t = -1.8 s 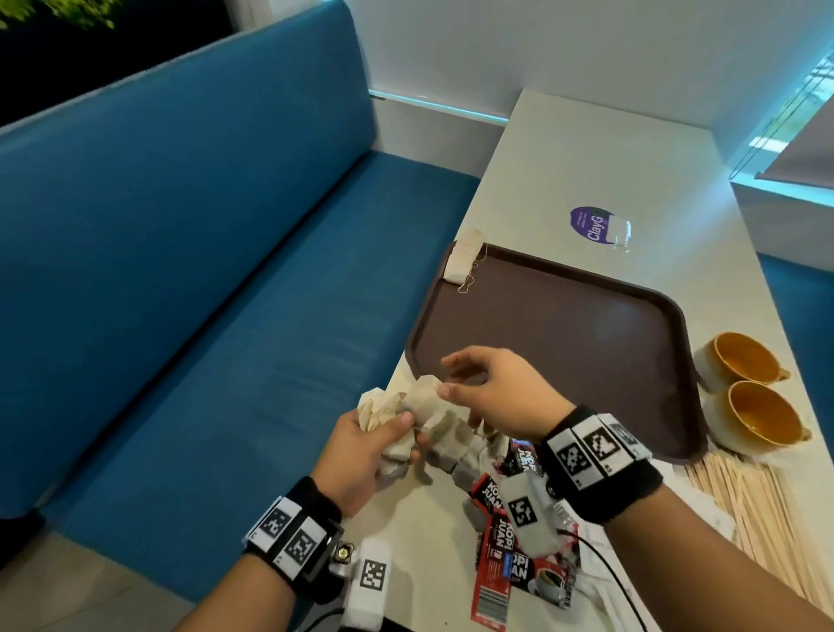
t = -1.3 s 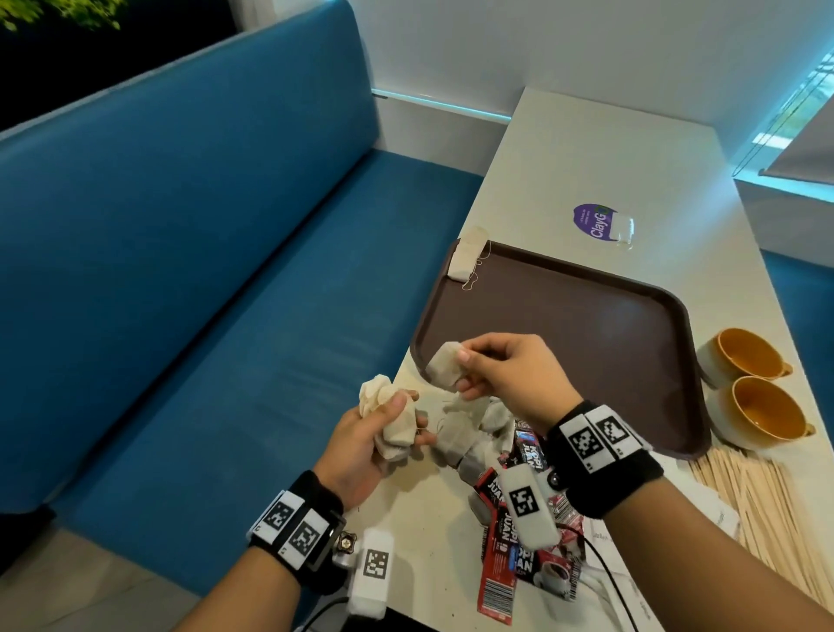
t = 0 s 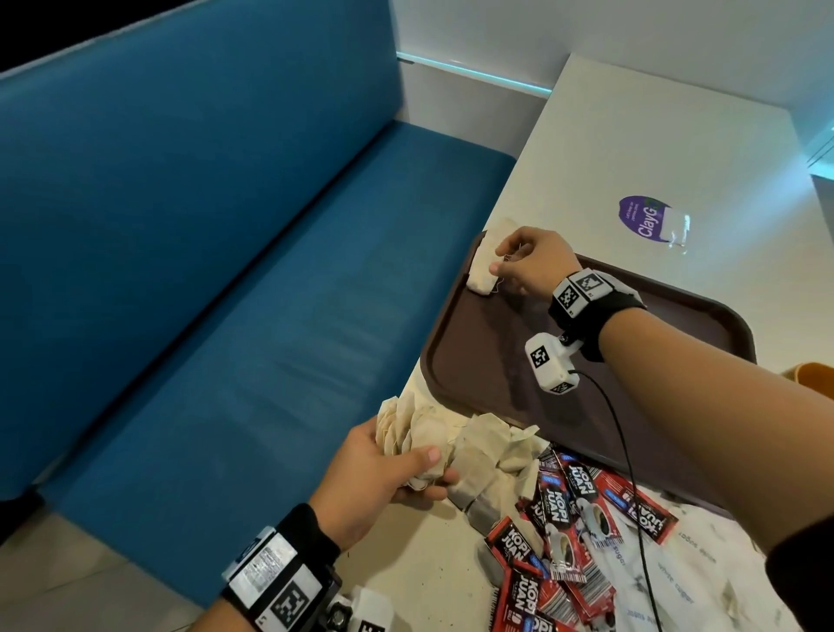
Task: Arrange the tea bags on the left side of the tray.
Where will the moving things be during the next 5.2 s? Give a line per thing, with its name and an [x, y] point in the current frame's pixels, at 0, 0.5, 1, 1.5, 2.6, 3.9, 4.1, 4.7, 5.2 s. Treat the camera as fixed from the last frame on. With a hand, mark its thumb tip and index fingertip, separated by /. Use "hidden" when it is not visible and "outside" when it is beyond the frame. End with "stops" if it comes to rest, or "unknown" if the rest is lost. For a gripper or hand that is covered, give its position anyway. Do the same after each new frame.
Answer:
bunch of white tea bags: [412, 435] [411, 432] [398, 436] [403, 475] [399, 470] [394, 462] [387, 463] stops
white tea bag: hidden hidden hidden [457, 505] [487, 320] [476, 296] [476, 296] [476, 296] hidden
white tea bag: hidden hidden hidden hidden hidden hidden hidden [487, 316] [473, 302]
left hand: [438, 450]/[432, 432] [438, 449]/[431, 431] [421, 470]/[422, 436] [448, 520]/[450, 474] [416, 467]/[420, 467] [416, 459]/[417, 454] [417, 463]/[418, 456] [423, 481]/[418, 452] [424, 484]/[419, 454]
right hand: [491, 268]/[500, 258] [483, 282]/[489, 268] [476, 387]/[475, 376] [465, 471]/[469, 461] [501, 302]/[500, 303] [437, 363]/[436, 354] [421, 437]/[424, 423] [495, 301]/[501, 309] [485, 282]/[489, 286]

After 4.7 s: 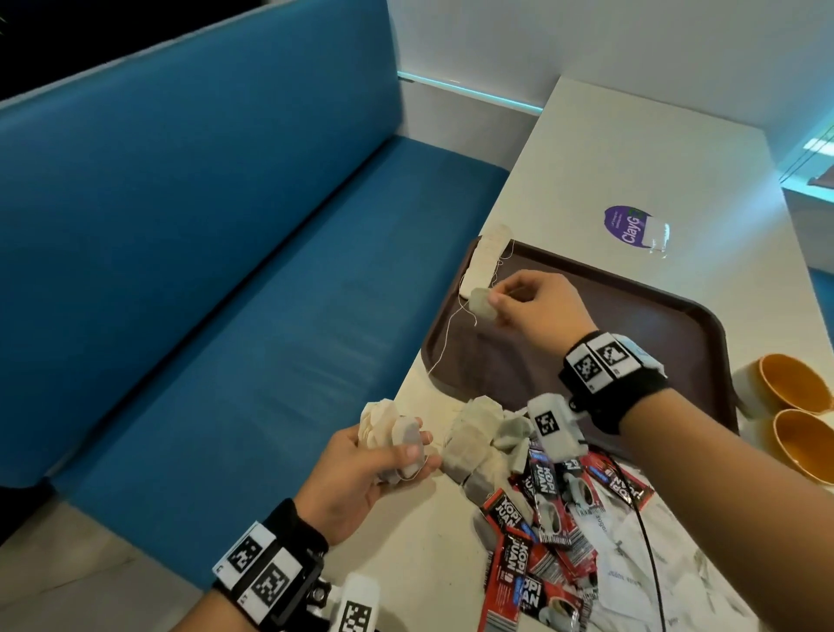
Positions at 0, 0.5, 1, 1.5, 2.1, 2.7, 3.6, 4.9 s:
white tea bag: hidden hidden hidden hidden [433, 447] [476, 321] [461, 308] [464, 314]
left hand: [424, 453]/[419, 431] [426, 455]/[421, 434] [418, 468]/[418, 433] [416, 450]/[414, 441] [420, 442]/[421, 438] [413, 440]/[420, 445] [409, 446]/[419, 436] [398, 475]/[416, 436]
right hand: [490, 296]/[495, 303] [480, 281]/[484, 285] [468, 299]/[472, 286] [435, 391]/[432, 375] [440, 424]/[443, 421] [487, 308]/[491, 310] [458, 316]/[468, 301] [471, 377]/[480, 380]

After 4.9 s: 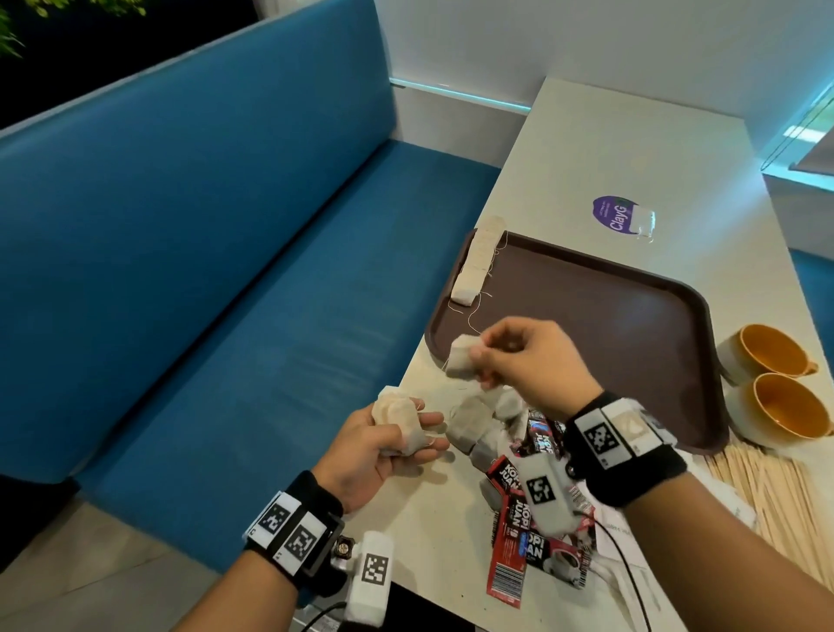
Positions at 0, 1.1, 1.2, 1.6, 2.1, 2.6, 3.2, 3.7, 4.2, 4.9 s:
white tea bag: [463, 357] [458, 304] [459, 303] [460, 302] [460, 302] [460, 302] [460, 302] hidden hidden hidden
white tea bag: hidden [424, 409] [423, 409] [424, 407] [441, 409] [461, 382] [456, 331] [454, 311] stops
left hand: [409, 444]/[423, 411] [425, 428]/[433, 419] [423, 431]/[430, 417] [420, 417]/[428, 415] [430, 414]/[439, 417] [399, 450]/[426, 412] [417, 422]/[430, 416] [419, 414]/[430, 415] [414, 429]/[429, 413] [430, 428]/[437, 411]
right hand: [472, 352]/[480, 354] [457, 309]/[460, 295] [459, 310]/[462, 294] [462, 282]/[471, 268] [432, 406]/[433, 388] [474, 371]/[461, 368] [461, 321]/[462, 320] [459, 310]/[462, 299] [458, 304]/[461, 292] [440, 405]/[442, 407]

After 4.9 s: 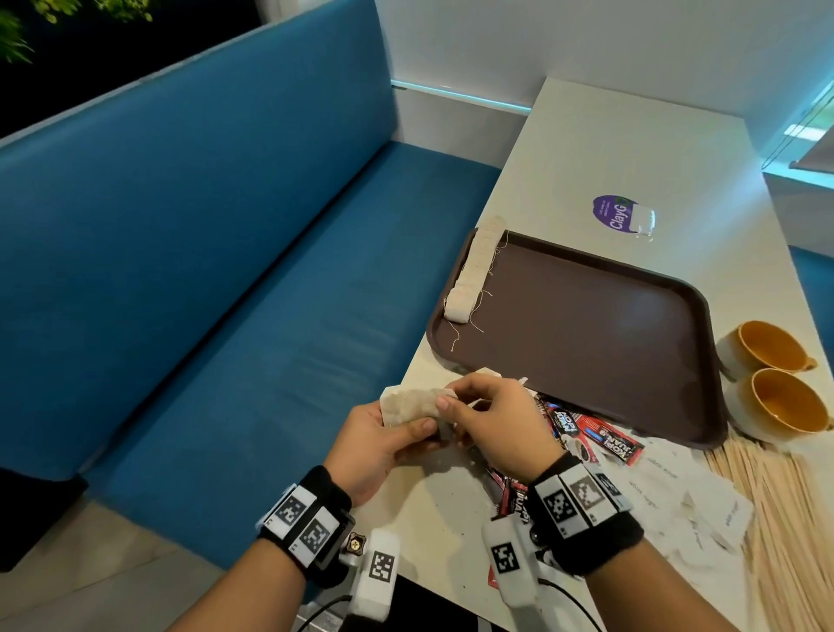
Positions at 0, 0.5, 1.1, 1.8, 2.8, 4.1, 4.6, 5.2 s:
bunch of white tea bags: [405, 407] [407, 402] [398, 407] [401, 405] [404, 415] [455, 325] hidden hidden
white tea bag: [439, 407] [457, 391] [461, 328] [454, 318] [457, 323] hidden hidden hidden
white tea bag: hidden hidden hidden hidden [436, 419] [513, 375] [455, 325] [449, 333]
left hand: [432, 423]/[438, 406] [420, 414]/[431, 411] [414, 407]/[426, 421] [415, 407]/[427, 419] [431, 433]/[442, 428] [443, 310]/[432, 299] [425, 332]/[436, 318] [447, 332]/[422, 321]
right hand: [441, 400]/[443, 402] [474, 377]/[468, 385] [470, 310]/[471, 318] [455, 324]/[456, 312] [441, 414]/[438, 408] [526, 374]/[519, 370] [458, 312]/[457, 316] [454, 336]/[459, 330]

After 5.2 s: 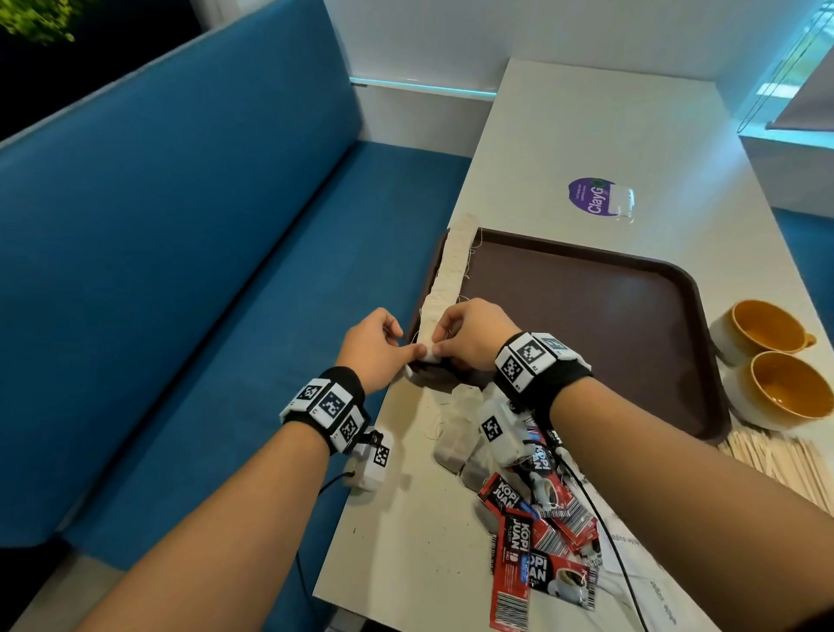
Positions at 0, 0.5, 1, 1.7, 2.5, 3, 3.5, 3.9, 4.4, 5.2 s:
small stack of white tea bags: hidden hidden [457, 440] [399, 517] [401, 519] [403, 524] [404, 521] [403, 528] [394, 520] [395, 519]
white tea bag: hidden hidden hidden hidden [540, 434] [457, 522] [453, 508] [406, 519] hidden hidden
left hand: [424, 347]/[397, 338] [424, 352]/[413, 349] [461, 440]/[469, 432] [411, 493]/[415, 496] [417, 513]/[431, 499] [443, 534]/[441, 518] [393, 484]/[443, 495] [431, 548]/[442, 512] [415, 506]/[431, 494] [414, 501]/[431, 490]
right hand: [432, 351]/[437, 344] [484, 330]/[487, 328] [512, 460]/[501, 426] [536, 425]/[534, 427] [549, 436]/[541, 427] [455, 543]/[451, 510] [451, 506]/[445, 497] [416, 511]/[403, 498] [460, 398]/[464, 389] [486, 399]/[478, 403]

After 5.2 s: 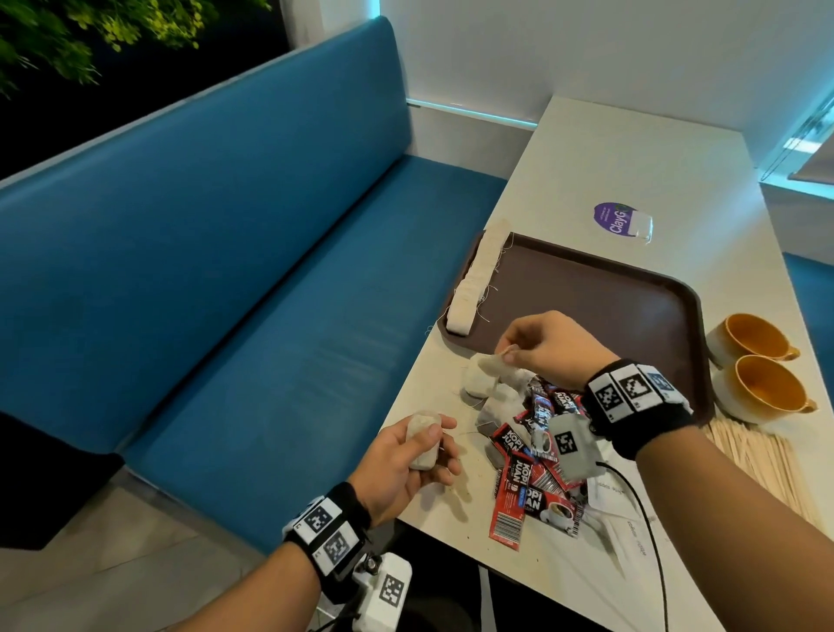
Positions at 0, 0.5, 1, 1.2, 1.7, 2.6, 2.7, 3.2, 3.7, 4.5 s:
white tea bag: [480, 378] [476, 381] [477, 384] [475, 425] [433, 433] hidden hidden hidden hidden hidden
white tea bag: hidden hidden hidden hidden hidden [501, 401] [493, 404] [516, 384] [454, 427] hidden
left hand: [440, 425]/[452, 425] [440, 423]/[451, 425] [417, 408]/[451, 418] [436, 432]/[448, 414] [463, 471]/[464, 418] [437, 470]/[453, 422] [439, 465]/[452, 419] [443, 433]/[450, 418] [417, 400]/[459, 420] [446, 451]/[452, 432]
right hand: [506, 356]/[500, 357] [484, 368]/[481, 372] [479, 380]/[476, 370] [483, 415]/[471, 407] [448, 432]/[447, 421] [492, 410]/[494, 388] [497, 404]/[500, 395] [524, 376]/[529, 369] [461, 404]/[462, 390] [516, 409]/[498, 398]

